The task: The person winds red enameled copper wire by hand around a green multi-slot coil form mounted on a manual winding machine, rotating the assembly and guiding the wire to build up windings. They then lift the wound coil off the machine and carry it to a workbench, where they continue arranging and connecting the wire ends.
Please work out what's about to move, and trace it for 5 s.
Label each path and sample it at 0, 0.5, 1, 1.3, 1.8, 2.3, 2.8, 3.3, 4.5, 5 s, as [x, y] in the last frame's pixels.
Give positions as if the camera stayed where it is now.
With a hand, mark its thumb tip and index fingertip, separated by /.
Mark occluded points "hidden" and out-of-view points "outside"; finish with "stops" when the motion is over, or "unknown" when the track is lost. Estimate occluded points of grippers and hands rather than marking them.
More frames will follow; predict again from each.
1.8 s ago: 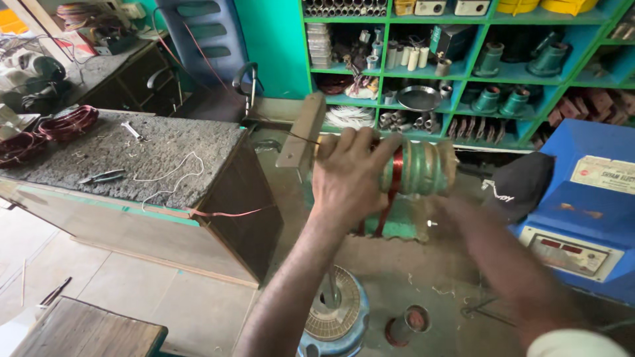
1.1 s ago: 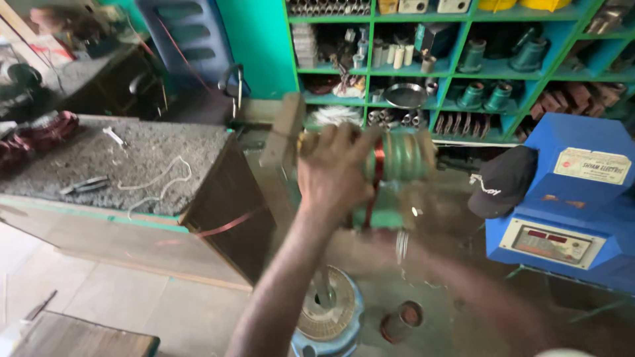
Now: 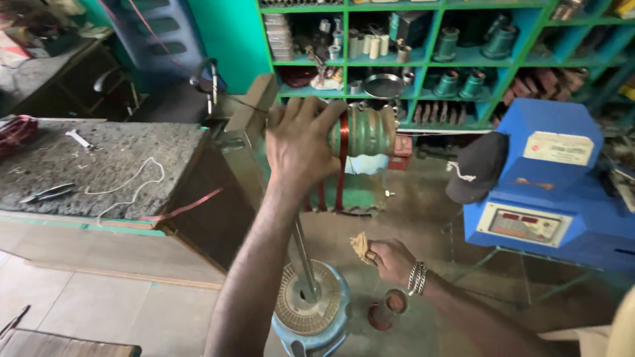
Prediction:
small tan cloth pad: [361, 247] [419, 174] [373, 311] [361, 108] [367, 51] [410, 224] [380, 305] [356, 286] [359, 306] [351, 279]
red enameled copper wire: [343, 154] [359, 161] [328, 152] [345, 172] [351, 169] [349, 162] [343, 158] [347, 161] [349, 158] [356, 167]
left hand: [332, 150]/[341, 109] [343, 164]/[360, 115] [316, 142]/[324, 100] [326, 175]/[341, 129] [325, 165]/[339, 118] [326, 157]/[340, 111] [321, 148]/[329, 103] [320, 158]/[324, 111] [318, 150]/[325, 105] [326, 160]/[335, 115]
right hand: [368, 252]/[366, 250] [448, 169]/[428, 152] [397, 314]/[390, 303] [370, 142]/[356, 117] [376, 112]/[371, 100] [411, 206]/[402, 195] [402, 307]/[390, 296] [375, 304]/[368, 292] [385, 308]/[375, 304] [370, 286]/[361, 284]

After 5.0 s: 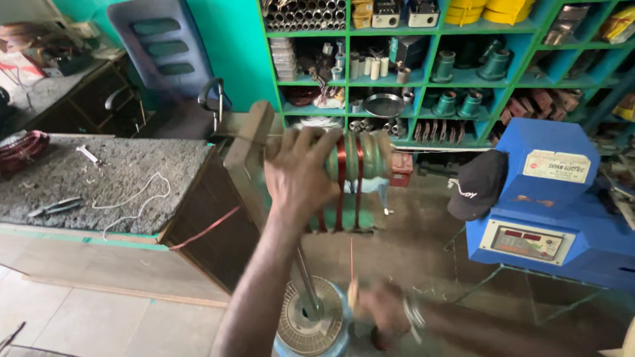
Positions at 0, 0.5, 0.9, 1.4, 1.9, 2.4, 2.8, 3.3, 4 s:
small tan cloth pad: [354, 296] [364, 203] [374, 116] [361, 313] [365, 134] [372, 131] [362, 313] [363, 295] [366, 272]
red enameled copper wire: [359, 183] [365, 188] [372, 188] [345, 175] [365, 195] [353, 183] [351, 173] [363, 190] [351, 174]
left hand: [330, 176]/[340, 134] [336, 185]/[347, 139] [340, 184]/[352, 139] [316, 169]/[323, 125] [335, 195]/[346, 149] [326, 175]/[332, 133] [318, 170]/[326, 124] [335, 189]/[344, 143] [328, 166]/[331, 128]
right hand: [373, 303]/[364, 301] [357, 243]/[352, 239] [392, 141]/[375, 139] [375, 315]/[368, 312] [358, 152]/[351, 145] [397, 153]/[387, 143] [387, 326]/[385, 317] [361, 252]/[363, 246] [377, 287]/[377, 281]

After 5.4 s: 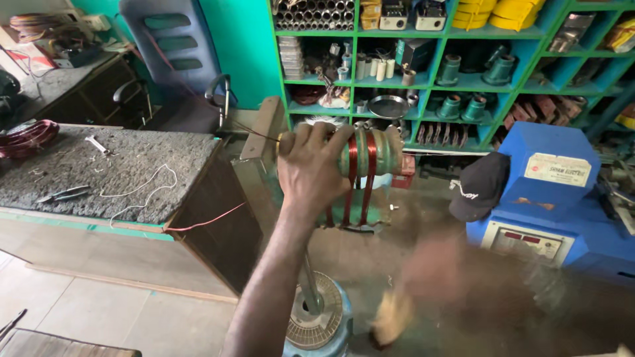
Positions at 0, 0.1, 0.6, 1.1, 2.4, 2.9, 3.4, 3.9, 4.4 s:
small tan cloth pad: [392, 315] [394, 146] [391, 330] [362, 277] [379, 314] [352, 249] [369, 136] [409, 325] hidden
red enameled copper wire: [370, 174] [376, 187] [365, 170] [364, 173] [355, 169] [362, 177] [374, 185] [366, 163] [369, 186]
left hand: [339, 173]/[351, 131] [345, 183]/[358, 137] [337, 168]/[346, 125] [338, 169]/[349, 127] [330, 165]/[337, 122] [336, 175]/[342, 130] [348, 184]/[356, 140] [335, 159]/[345, 119] [349, 187]/[352, 141]
right hand: [420, 269]/[406, 259] [415, 160]/[395, 143] [417, 299]/[410, 301] [390, 301]/[387, 287] [394, 314]/[396, 310] [348, 258]/[348, 257] [362, 151]/[361, 149] [422, 334]/[431, 325] [358, 169]/[346, 164]

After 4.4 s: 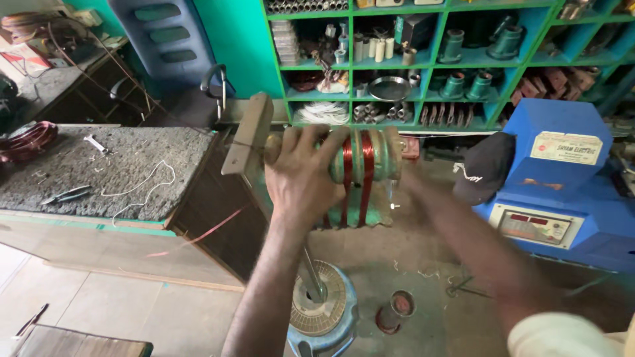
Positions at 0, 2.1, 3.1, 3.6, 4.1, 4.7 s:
red enameled copper wire: [367, 174] [363, 170] hidden hidden [387, 194] [345, 170]
right hand: [356, 157]/[343, 153] [347, 142]/[335, 129] unknown

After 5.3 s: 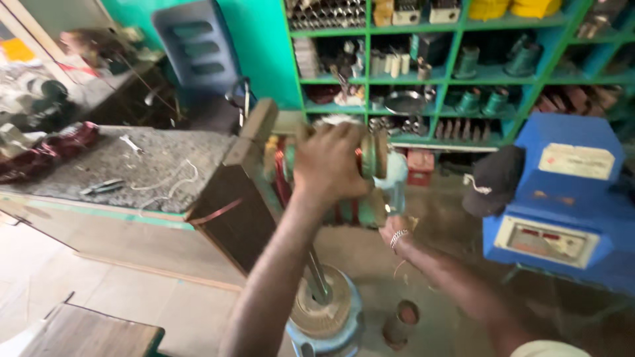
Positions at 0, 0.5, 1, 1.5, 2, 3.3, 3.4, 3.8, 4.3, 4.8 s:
small tan cloth pad: [383, 224] [387, 318] [403, 188] [419, 66] [396, 209] [429, 199] [421, 68] [397, 312] [379, 287] [373, 237]
red enameled copper wire: [356, 183] [351, 173] [377, 188] [398, 188] [385, 170] [394, 175] [399, 188] [382, 166] [382, 171] [384, 175]
left hand: [362, 180]/[358, 128] [352, 139]/[353, 101] [391, 189]/[381, 133] [397, 181]/[396, 140] [387, 150]/[383, 110] [384, 168]/[387, 119] [395, 180]/[396, 123] [382, 159]/[381, 115] [380, 162]/[376, 118] [387, 173]/[378, 118]
right hand: [381, 232]/[383, 230] [396, 327]/[402, 324] [379, 166]/[371, 153] [435, 99]/[424, 86] [430, 203]/[427, 200] [452, 193]/[461, 192] [429, 123]/[425, 111] [432, 308]/[410, 295] [395, 297]/[382, 286] [383, 241]/[374, 233]

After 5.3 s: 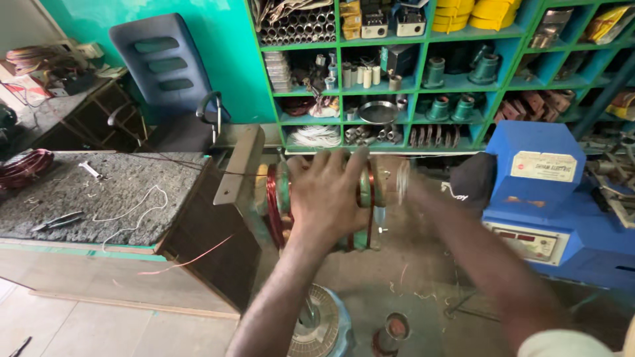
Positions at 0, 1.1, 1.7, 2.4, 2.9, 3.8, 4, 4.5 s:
small tan cloth pad: hidden [410, 263] [384, 315] [394, 316] [395, 319] [396, 326] [371, 108] [407, 219]
red enameled copper wire: [371, 203] [373, 189] [363, 184] [363, 184] [367, 195] [364, 185] [373, 201] [367, 189]
left hand: [371, 205]/[360, 152] [374, 190]/[362, 143] [360, 180]/[356, 137] [362, 176]/[355, 133] [379, 192]/[364, 145] [369, 181]/[356, 136] [379, 200]/[366, 146] [369, 184]/[361, 140]
right hand: [360, 176]/[351, 169] [424, 258]/[418, 247] [410, 333]/[392, 309] [412, 318]/[402, 309] [364, 243]/[357, 239] [433, 286]/[431, 282] [376, 124]/[379, 126] [431, 193]/[433, 187]

